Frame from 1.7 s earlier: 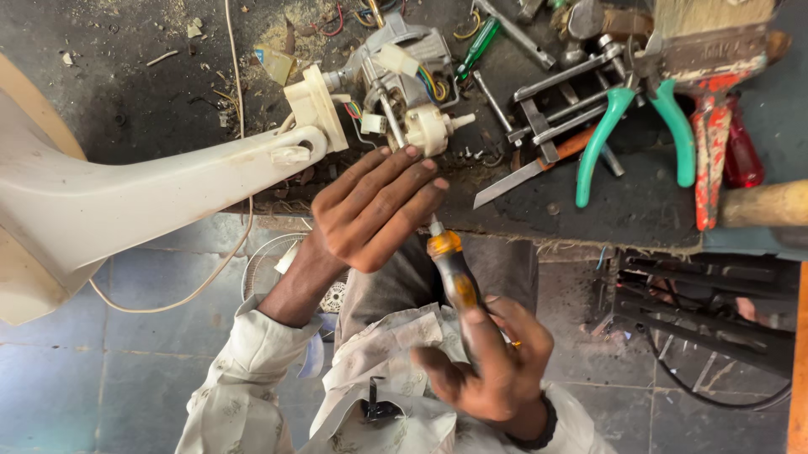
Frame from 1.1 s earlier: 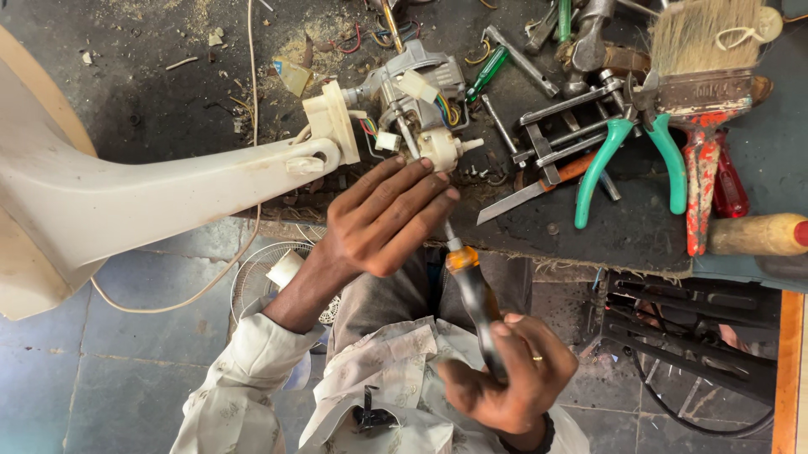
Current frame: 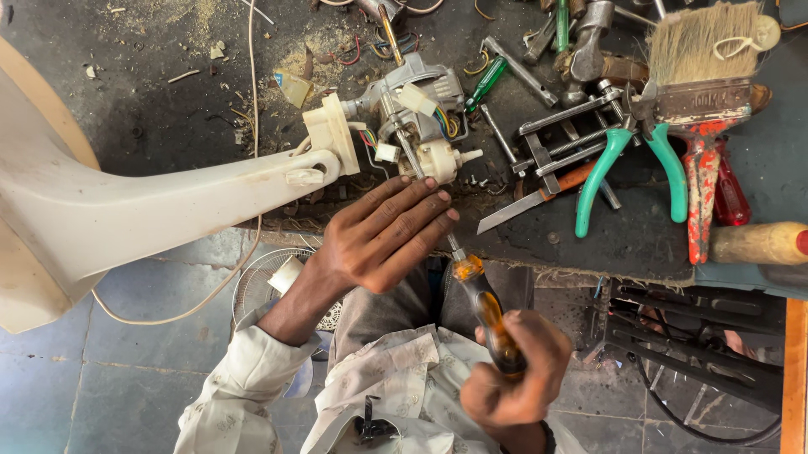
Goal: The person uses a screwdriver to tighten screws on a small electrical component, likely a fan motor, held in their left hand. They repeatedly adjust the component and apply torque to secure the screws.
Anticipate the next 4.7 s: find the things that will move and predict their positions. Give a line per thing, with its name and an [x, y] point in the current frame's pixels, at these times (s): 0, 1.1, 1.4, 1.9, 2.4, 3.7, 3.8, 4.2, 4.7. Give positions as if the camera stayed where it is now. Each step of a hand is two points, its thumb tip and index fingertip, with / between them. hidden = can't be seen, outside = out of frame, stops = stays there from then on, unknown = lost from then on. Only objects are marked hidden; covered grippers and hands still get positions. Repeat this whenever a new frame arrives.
orange and black screwdriver: [468, 269] [448, 272] [450, 270] [440, 271] [459, 268] [454, 273] stops
left hand: [438, 225]/[451, 207] [430, 226]/[450, 202] [435, 218]/[441, 201] [438, 198]/[410, 212] [437, 215]/[444, 200] [431, 232]/[449, 210] [431, 230]/[443, 211] [445, 218]/[440, 210] [436, 228]/[438, 216]
right hand: [498, 349]/[523, 319] [453, 329]/[477, 319] [500, 354]/[480, 302] [470, 359]/[471, 302] [450, 362]/[500, 318] [447, 330]/[481, 314] [475, 339]/[505, 297] [461, 327]/[480, 309] [489, 341]/[489, 294]

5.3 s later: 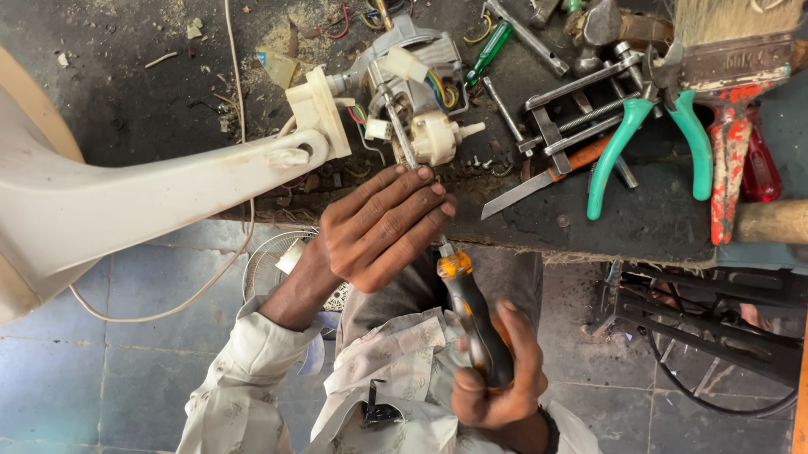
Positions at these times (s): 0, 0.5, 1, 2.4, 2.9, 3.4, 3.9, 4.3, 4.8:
left hand: [435, 217]/[440, 200] [441, 210]/[442, 197] [456, 222]/[453, 208] [451, 211]/[443, 200] [443, 224]/[444, 209] [446, 227]/[451, 209] [441, 225]/[449, 208] [450, 226]/[462, 212] [459, 223]/[466, 211]
right hand: [470, 363]/[517, 306] [442, 332]/[469, 330] [457, 327]/[453, 334] [458, 339]/[459, 333] [483, 344]/[502, 315] [491, 347]/[513, 311] [455, 348]/[506, 325] [474, 329]/[479, 328] [471, 333]/[495, 328]

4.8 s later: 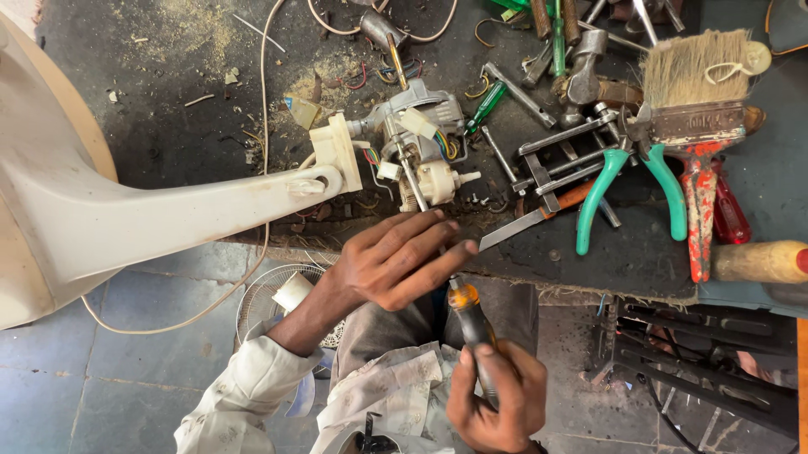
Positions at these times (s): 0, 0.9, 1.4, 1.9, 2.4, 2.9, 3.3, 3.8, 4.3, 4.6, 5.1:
orange and black screwdriver: [463, 296] [458, 296] [459, 297] [460, 297] [476, 293] [554, 153] [552, 159] [547, 159] stops
long silver screw: hidden hidden hidden hidden hidden hidden hidden hidden [398, 176] [403, 180] [472, 190]
left hand: [460, 249]/[466, 238] [457, 244]/[444, 245] [453, 241]/[446, 244] [441, 247]/[456, 237] [413, 205]/[401, 167] [397, 168]/[386, 160] [402, 179]/[389, 167] [403, 188]/[389, 179] [405, 192]/[389, 183] [411, 199]/[395, 191] [478, 241]/[480, 221]
right hand: [467, 354]/[490, 349] [483, 358]/[499, 323] [462, 354]/[499, 327] [461, 331]/[488, 317] [473, 328]/[503, 311] [544, 193]/[582, 184] [539, 195]/[572, 185] [538, 195]/[566, 183] stops

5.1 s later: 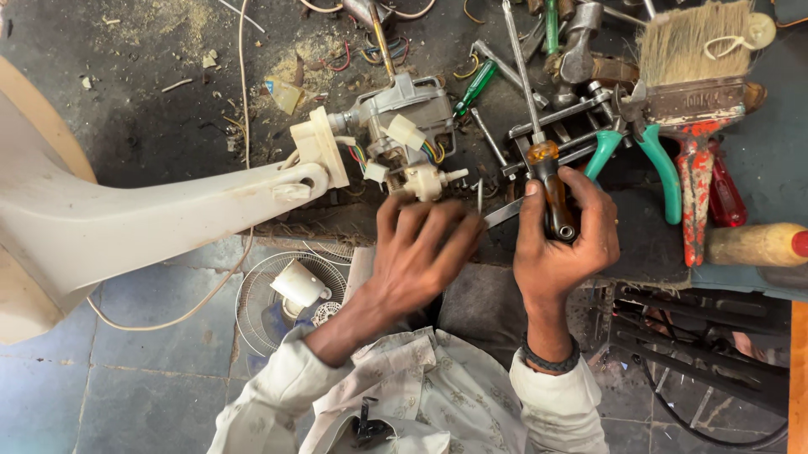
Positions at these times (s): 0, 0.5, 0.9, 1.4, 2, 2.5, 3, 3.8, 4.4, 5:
orange and black screwdriver: [542, 150] [539, 149] [564, 167] [555, 250] [518, 232] [509, 238] [485, 242] [485, 247] [491, 251] [488, 243]
fan motor on white stand: [404, 126] [404, 126] [402, 121] [393, 95] [396, 99] [397, 100] [398, 99] [400, 105] [403, 119] [403, 99]
left hand: [473, 236]/[473, 215] [439, 145]/[406, 72] [441, 88]/[408, 63] [422, 43]/[395, 43] [421, 46]/[402, 40] [422, 46]/[404, 38] [424, 43]/[401, 34] [425, 50]/[399, 55] [431, 61]/[401, 58] [429, 46]/[399, 41]
right hand: [533, 183]/[560, 175] [531, 186]/[563, 173] [557, 208]/[583, 192] [613, 304]/[665, 309] [561, 283]/[607, 287] [532, 295]/[580, 297] [494, 317]/[526, 303] [489, 316]/[519, 294] [494, 310]/[502, 278] [495, 311]/[532, 310]

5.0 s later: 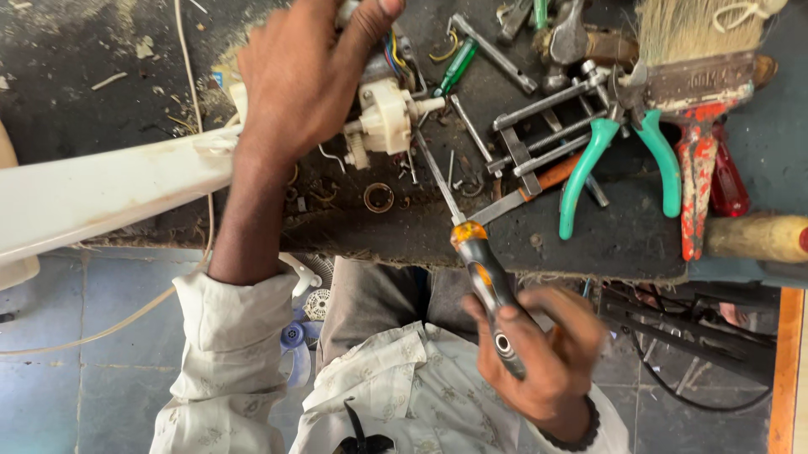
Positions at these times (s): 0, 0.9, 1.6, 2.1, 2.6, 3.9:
orange and black screwdriver: [468, 235] [482, 221] [479, 217] [469, 215] [488, 205] [473, 209]
left hand: [394, 8]/[363, 5] [391, 3]/[364, 2] outside outside/[359, 1] outside outside
right hand: [477, 309]/[516, 308] [486, 301]/[530, 287] [503, 301]/[542, 293] [482, 305]/[527, 284] [500, 295]/[554, 254] [486, 286]/[515, 281]

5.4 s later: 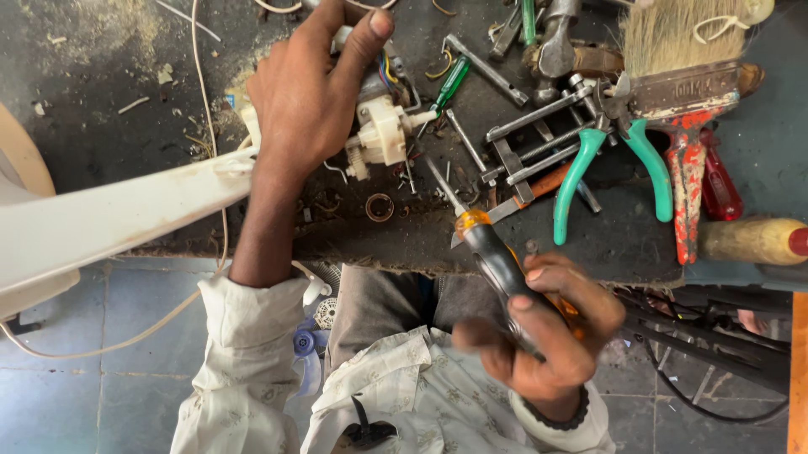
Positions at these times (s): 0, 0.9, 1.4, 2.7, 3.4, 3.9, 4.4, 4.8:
orange and black screwdriver: [473, 223] [479, 223] [471, 223] [489, 220] [479, 220] [468, 218] [480, 216] [485, 207]
left hand: [385, 24]/[363, 24] [384, 21]/[365, 24] [386, 20]/[367, 20] [380, 20]/[353, 38] [387, 5]/[357, 30] [390, 9]/[360, 30] [388, 14]/[363, 30] [388, 14]/[370, 20]
right hand: [470, 330]/[534, 297] [492, 306]/[540, 282] [483, 324]/[530, 266] [529, 286]/[555, 238] [489, 292]/[498, 276] [486, 295]/[507, 286] [505, 280]/[534, 248] [510, 266]/[551, 224]

